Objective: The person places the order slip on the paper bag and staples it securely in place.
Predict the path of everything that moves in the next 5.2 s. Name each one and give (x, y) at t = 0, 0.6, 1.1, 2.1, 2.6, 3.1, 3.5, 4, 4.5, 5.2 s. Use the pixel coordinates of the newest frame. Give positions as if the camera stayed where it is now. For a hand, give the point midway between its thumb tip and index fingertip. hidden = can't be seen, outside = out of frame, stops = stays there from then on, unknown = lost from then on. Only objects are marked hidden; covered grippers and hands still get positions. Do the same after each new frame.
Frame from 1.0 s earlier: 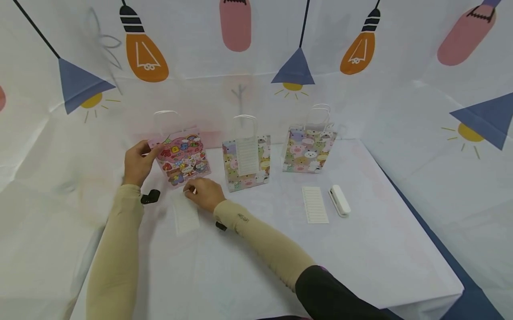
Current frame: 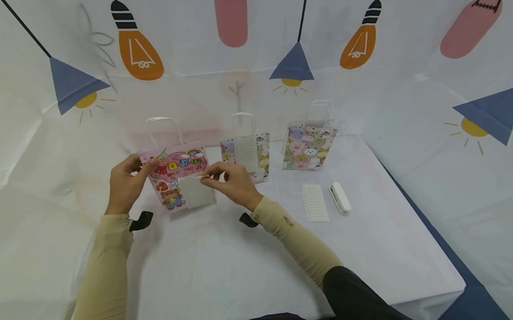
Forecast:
pink cartoon paper bag: (179, 178) (202, 187) (225, 190) (233, 189) (234, 189) (236, 189) stops
white order slip: (196, 191) (212, 189) (227, 187) (234, 183) (235, 183) stops
left hand: (151, 160) (176, 172) (203, 171) (216, 171) (221, 173) (224, 173) stops
right hand: (200, 180) (219, 178) (232, 171) (242, 164) (242, 166) (245, 169) (248, 168) (288, 159) (338, 173) (343, 203)

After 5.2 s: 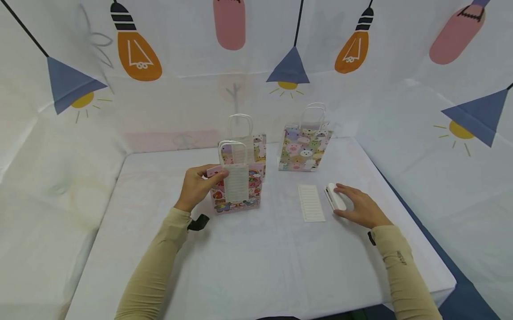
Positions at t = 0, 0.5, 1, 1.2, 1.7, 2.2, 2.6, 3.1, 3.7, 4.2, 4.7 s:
white stapler: (336, 198) (336, 198) (336, 193) (335, 191) (334, 186) (330, 182) (325, 179) (316, 175) (300, 164) (286, 153) (276, 143)
right hand: (338, 203) (339, 205) (342, 198) (340, 195) (337, 189) (331, 184) (327, 182) (319, 178) (299, 164) (286, 150) (274, 140)

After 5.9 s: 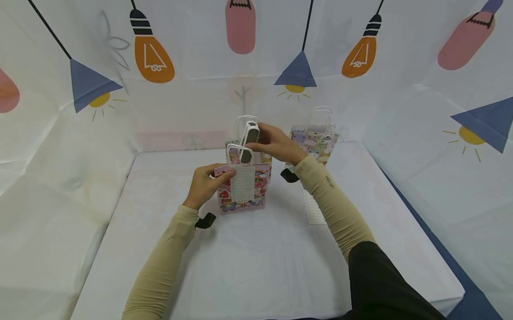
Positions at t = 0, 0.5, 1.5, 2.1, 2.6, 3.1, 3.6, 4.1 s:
white stapler: (248, 142) (246, 149) (243, 151) stops
right hand: (247, 136) (243, 148) (240, 151) (241, 150) (242, 150) (241, 149) (240, 151) (240, 153)

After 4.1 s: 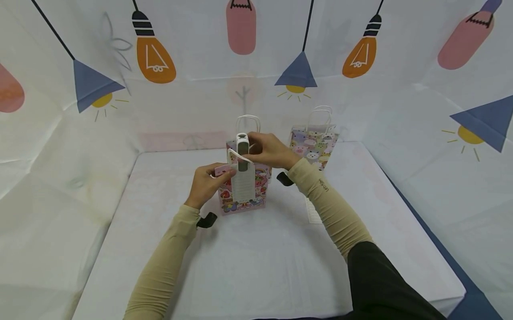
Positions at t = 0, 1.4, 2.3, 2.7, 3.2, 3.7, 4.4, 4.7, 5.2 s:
pink cartoon paper bag: (244, 188) (243, 188) (242, 187) (242, 187) (243, 187) (243, 187) (235, 187) (230, 187) (222, 185)
white order slip: (244, 184) (243, 184) (242, 184) (242, 182) (243, 182) (242, 182) (234, 180) (230, 181) (222, 180)
white stapler: (243, 152) (242, 152) (242, 152) (242, 151) (244, 150) (246, 142) (261, 139) (275, 144) (298, 155)
left hand: (232, 171) (238, 167) (235, 168) (227, 171) (228, 170) (227, 170) (219, 169) (214, 168) (206, 168)
right hand: (240, 152) (240, 151) (240, 152) (240, 152) (241, 149) (244, 140) (259, 140) (272, 144) (297, 156)

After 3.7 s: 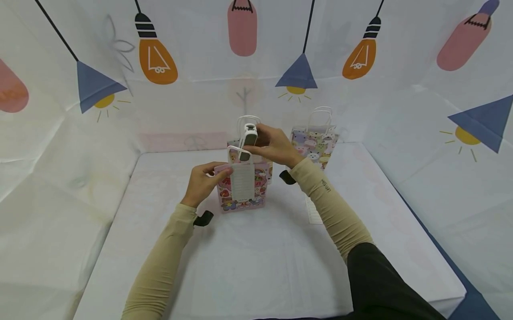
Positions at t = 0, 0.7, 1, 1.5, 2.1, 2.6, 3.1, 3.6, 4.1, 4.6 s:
pink cartoon paper bag: (244, 187) (237, 187) (232, 187) (224, 185) (207, 186) (199, 181) (201, 180) (200, 176) stops
white order slip: (243, 182) (236, 180) (231, 181) (224, 180) (207, 180) (199, 177) (201, 174) (200, 170) stops
white stapler: (248, 142) (262, 139) (276, 144) (299, 155) (327, 172) (338, 185) (340, 193) stops
left hand: (228, 170) (221, 169) (216, 168) (207, 168) (188, 167) (179, 165) (181, 163) (181, 158) (177, 152) (150, 120)
right hand: (245, 140) (260, 140) (273, 145) (297, 156) (329, 173) (342, 188) (343, 195) (339, 204) (337, 201) (335, 194)

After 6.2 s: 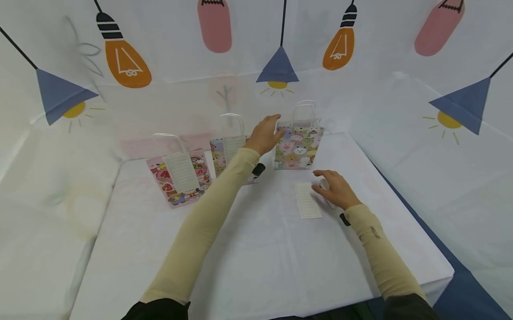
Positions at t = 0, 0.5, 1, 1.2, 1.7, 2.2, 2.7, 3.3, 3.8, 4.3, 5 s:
pastel animal-print paper bag: (297, 148) (297, 148) (298, 148) (298, 149) (300, 149) (301, 151) (300, 156) (294, 165) (288, 171) (286, 172) (286, 174)
white order slip: (308, 200) (308, 200) (308, 200) (308, 200) (308, 201) (308, 201) (298, 183) (297, 168) (292, 169) (290, 169) (284, 172)
left hand: (284, 121) (289, 121) (290, 124) (290, 127) (292, 130) (293, 132) (293, 134) (290, 144) (281, 150) (277, 152) (276, 154)
right hand: (315, 181) (310, 183) (309, 187) (310, 188) (309, 188) (308, 186) (311, 172) (309, 159) (302, 158) (302, 150) (296, 155)

